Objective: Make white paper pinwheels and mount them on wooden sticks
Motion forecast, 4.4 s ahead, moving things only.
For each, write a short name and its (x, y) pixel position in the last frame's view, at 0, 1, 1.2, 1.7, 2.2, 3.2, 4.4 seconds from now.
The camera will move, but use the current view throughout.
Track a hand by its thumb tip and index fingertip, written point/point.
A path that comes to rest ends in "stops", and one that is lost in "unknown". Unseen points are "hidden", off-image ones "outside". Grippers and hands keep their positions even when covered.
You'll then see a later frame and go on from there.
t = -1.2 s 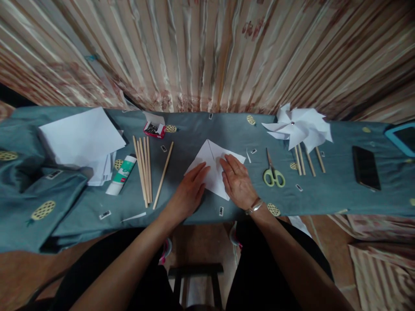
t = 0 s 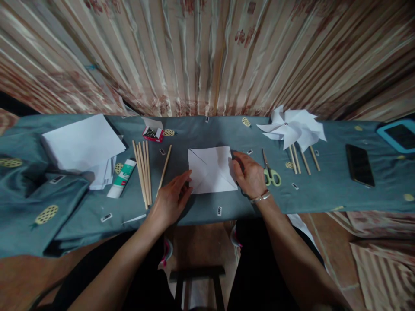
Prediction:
green and white glue tube: (123, 176) (120, 176) (148, 170) (208, 181) (237, 167) (225, 160) (216, 160)
white glue cap: (115, 192) hidden hidden (193, 190) (151, 162) (156, 163) (156, 163)
left hand: (190, 188)/(193, 173) (122, 182)/(123, 173) (146, 178)/(148, 168) (206, 197)/(207, 184) (152, 163)/(155, 151) (214, 194)/(216, 178) (215, 194)/(218, 178)
right hand: (234, 162)/(231, 154) (226, 165)/(223, 157) (211, 168)/(209, 163) (215, 172)/(209, 172) (250, 153)/(237, 159) (219, 162)/(222, 158) (208, 165)/(212, 161)

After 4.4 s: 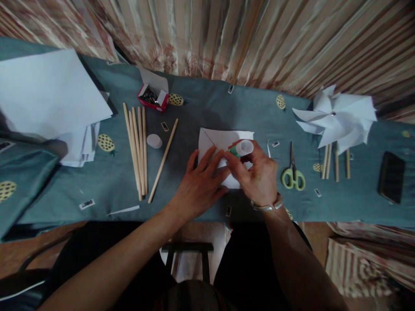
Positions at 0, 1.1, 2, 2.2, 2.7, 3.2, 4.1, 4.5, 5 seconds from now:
green and white glue tube: (239, 149) (242, 157) (243, 152) (255, 149) (263, 150) (246, 158) (234, 164) (229, 167) (215, 177)
white glue cap: (154, 141) (154, 141) (154, 141) (154, 141) (168, 147) (186, 155) (203, 166) (205, 168) (189, 180)
left hand: (225, 189)/(232, 170) (225, 190)/(231, 170) (226, 190)/(234, 169) (225, 190)/(232, 169) (193, 159)/(196, 132) (191, 162)/(186, 147) (209, 176)/(204, 157) (210, 179)/(205, 159) (202, 188)/(200, 172)
right hand: (226, 154)/(232, 150) (230, 162)/(234, 157) (231, 157)/(235, 151) (246, 151)/(247, 144) (286, 141)/(266, 146) (262, 155)/(248, 154) (250, 163)/(240, 157) (245, 165)/(235, 160) (227, 182)/(218, 168)

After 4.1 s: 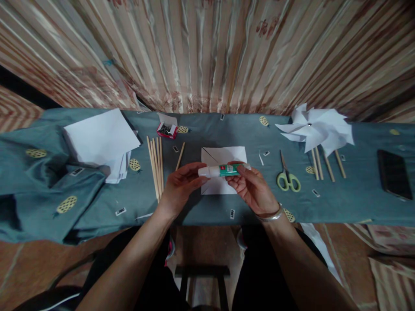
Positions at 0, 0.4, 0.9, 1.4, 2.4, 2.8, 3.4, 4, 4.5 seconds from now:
white paper square with diagonal cuts: (224, 162) (224, 162) (224, 162) (224, 162) (226, 168) (226, 171) (224, 175) stops
green and white glue tube: (228, 170) (225, 172) (215, 181) (128, 165) (135, 171) stops
white glue cap: (204, 172) (207, 174) (195, 184) (113, 178) (124, 186) stops
left hand: (209, 179)/(205, 166) (211, 182)/(206, 168) (205, 189)/(203, 178) (121, 175)/(115, 169) (226, 193)/(227, 190) (225, 196)/(224, 198) (224, 200)/(224, 202) (223, 200)/(229, 196) (223, 200)/(229, 194)
right hand: (238, 167)/(232, 164) (233, 168)/(228, 166) (222, 180)/(216, 173) (240, 174)/(234, 168) (252, 179)/(243, 171) (245, 188)/(238, 180) (232, 185)/(232, 186) stops

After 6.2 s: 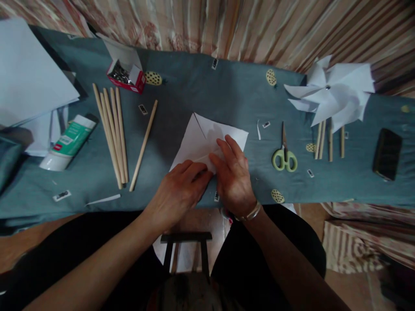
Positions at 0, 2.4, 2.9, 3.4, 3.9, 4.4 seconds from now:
white paper square with diagonal cuts: (207, 152) (202, 148) (202, 156) stops
left hand: (208, 182)/(213, 176) (206, 183)/(206, 186) (197, 192)/(198, 194) (199, 193)/(205, 183) (200, 195)/(206, 187) (201, 195)/(206, 187)
right hand: (219, 167)/(206, 159) (279, 173)/(267, 160) (222, 181)/(220, 179) (210, 168)/(207, 170) stops

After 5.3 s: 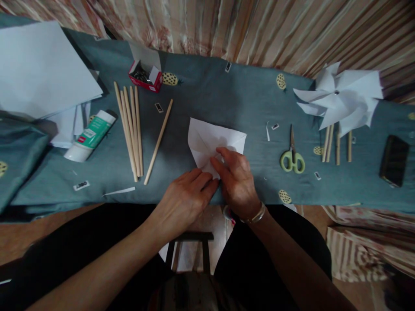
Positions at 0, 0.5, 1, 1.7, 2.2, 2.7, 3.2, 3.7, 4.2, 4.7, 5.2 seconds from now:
white paper square with diagonal cuts: (212, 153) (213, 153) (208, 148) (205, 148) (205, 149) (208, 154) (205, 153) stops
left hand: (213, 189)/(215, 186) (213, 186)/(216, 183) (193, 168)/(201, 165) (207, 180)/(207, 181) (205, 184)/(205, 186) (203, 187)/(204, 190) (205, 192)/(205, 191) (203, 190)/(207, 184) (205, 192)/(208, 187) stops
right hand: (219, 170)/(207, 162) (236, 162)/(225, 142) (240, 145)/(238, 130) (243, 157)/(231, 151) (230, 173)/(227, 170) (232, 176)/(230, 173) (215, 165)/(212, 167) (212, 161)/(208, 163) stops

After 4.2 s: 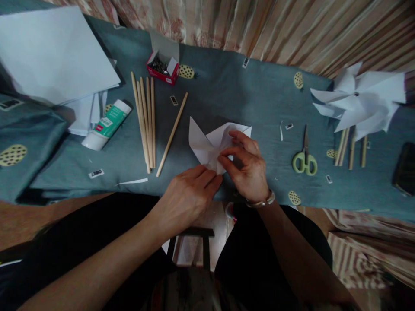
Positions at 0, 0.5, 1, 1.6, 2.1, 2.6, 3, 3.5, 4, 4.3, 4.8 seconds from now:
white paper square with diagonal cuts: (215, 149) (215, 150) (215, 151) (215, 150) (215, 150) (216, 150) (220, 150) (217, 145) (223, 159) stops
left hand: (217, 187)/(218, 182) (216, 188)/(218, 183) (218, 188)/(219, 185) (218, 189)/(218, 185) (219, 186)/(217, 185) (217, 184)/(217, 182) (218, 184)/(220, 178) (198, 162)/(207, 159) (229, 192)/(228, 185) (227, 189)/(225, 188) (224, 191)/(223, 189)
right hand: (223, 157)/(219, 157) (222, 156)/(220, 156) (224, 157)/(219, 157) (224, 159)/(213, 156) (224, 166)/(212, 152) (222, 162)/(209, 156) (249, 150)/(233, 134) (252, 143)/(251, 127) (253, 170)/(250, 162) (268, 166)/(260, 159) (244, 172)/(240, 169)

